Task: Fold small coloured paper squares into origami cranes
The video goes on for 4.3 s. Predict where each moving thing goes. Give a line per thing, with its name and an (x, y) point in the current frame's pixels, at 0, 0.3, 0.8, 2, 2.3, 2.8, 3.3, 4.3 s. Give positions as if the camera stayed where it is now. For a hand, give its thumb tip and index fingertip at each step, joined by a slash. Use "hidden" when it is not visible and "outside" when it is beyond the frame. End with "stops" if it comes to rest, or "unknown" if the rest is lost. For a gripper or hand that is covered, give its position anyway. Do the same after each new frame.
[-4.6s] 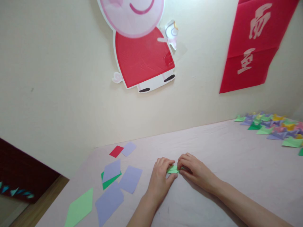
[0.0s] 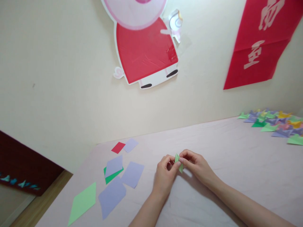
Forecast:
left hand: (180, 161)/(179, 165) (181, 163)/(180, 168) (178, 161)/(178, 165) (176, 159)/(175, 164) (173, 158)/(173, 161) (176, 160)/(177, 162) stops
right hand: (179, 158)/(180, 162) (179, 158)/(181, 164) (179, 158)/(180, 162) (179, 159)/(181, 164) (180, 158)/(183, 161) (177, 161)/(181, 166) (178, 161)/(183, 167) (179, 158)/(183, 164)

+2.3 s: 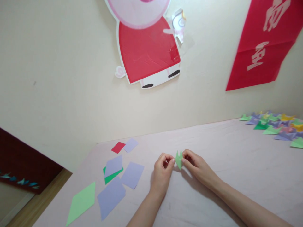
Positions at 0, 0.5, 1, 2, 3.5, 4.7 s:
left hand: (173, 160)/(174, 162) (177, 161)/(178, 163) (177, 161)/(176, 163) (176, 160)/(177, 165) (184, 164)/(185, 167) (178, 161)/(178, 162)

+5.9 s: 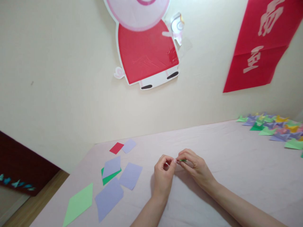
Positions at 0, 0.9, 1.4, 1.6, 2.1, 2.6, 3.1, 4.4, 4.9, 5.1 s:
light green origami crane: (182, 161) (183, 162) (183, 161) (183, 163) (184, 162) (183, 162) (179, 162) (178, 161) (175, 158) (175, 154)
right hand: (178, 160)/(177, 164) (179, 161)/(178, 165) (179, 161)/(178, 164) (180, 162)/(179, 166) (179, 159)/(181, 162) (178, 160)/(179, 163) (178, 158)/(177, 157) (178, 159)/(183, 158) (178, 157)/(179, 160) (177, 158)/(181, 161)

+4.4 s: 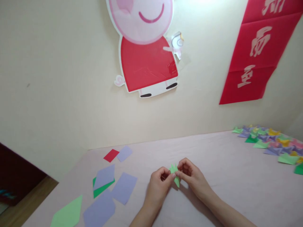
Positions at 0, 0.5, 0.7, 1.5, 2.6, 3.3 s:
light green origami crane: (175, 173) (172, 170) (172, 166) (175, 175) (174, 172) (173, 168)
left hand: (174, 174)/(171, 180) (174, 171)/(173, 173) (173, 172)/(172, 174) (175, 177)/(172, 172) (176, 179)/(172, 183) (171, 171)/(174, 176)
right hand: (175, 172)/(180, 171) (175, 170)/(176, 173) (174, 171)/(178, 174) (173, 173)/(177, 177) (178, 167)/(180, 174) (178, 173)/(175, 176)

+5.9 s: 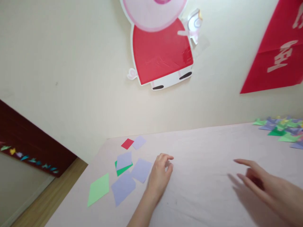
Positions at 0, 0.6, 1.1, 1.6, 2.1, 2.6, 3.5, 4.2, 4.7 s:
lavender paper square: (124, 160) (124, 161) (150, 169) (198, 184) (193, 177) (192, 178) (191, 178) (195, 179) (194, 179)
left hand: (168, 165)/(172, 160) (124, 159)/(120, 156) unknown
right hand: (230, 178)/(227, 167) (195, 179)/(192, 177) (195, 177)/(192, 174) (211, 186)/(203, 189) (197, 175)/(191, 169) (196, 173)/(194, 176) (194, 172)/(193, 175) (210, 174)/(204, 166) (207, 177)/(199, 168)

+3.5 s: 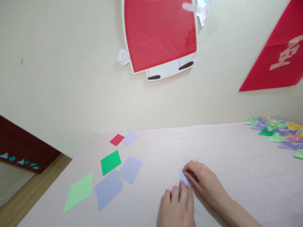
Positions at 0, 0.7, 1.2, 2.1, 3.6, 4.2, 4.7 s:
lavender paper square: (184, 179) (188, 180) (188, 182) (191, 193) (188, 180) (187, 180) (189, 184)
left hand: (186, 202)/(188, 185) (178, 205)/(181, 192) (168, 202)/(173, 181) outside/(189, 191) (197, 217)/(189, 186) (188, 213)/(182, 188) (179, 210)/(174, 190)
right hand: (187, 172)/(185, 175) (203, 174)/(197, 165) (200, 178)/(192, 168) (207, 198)/(192, 195) (194, 177)/(188, 179) (188, 185)/(187, 179) (208, 185)/(198, 171)

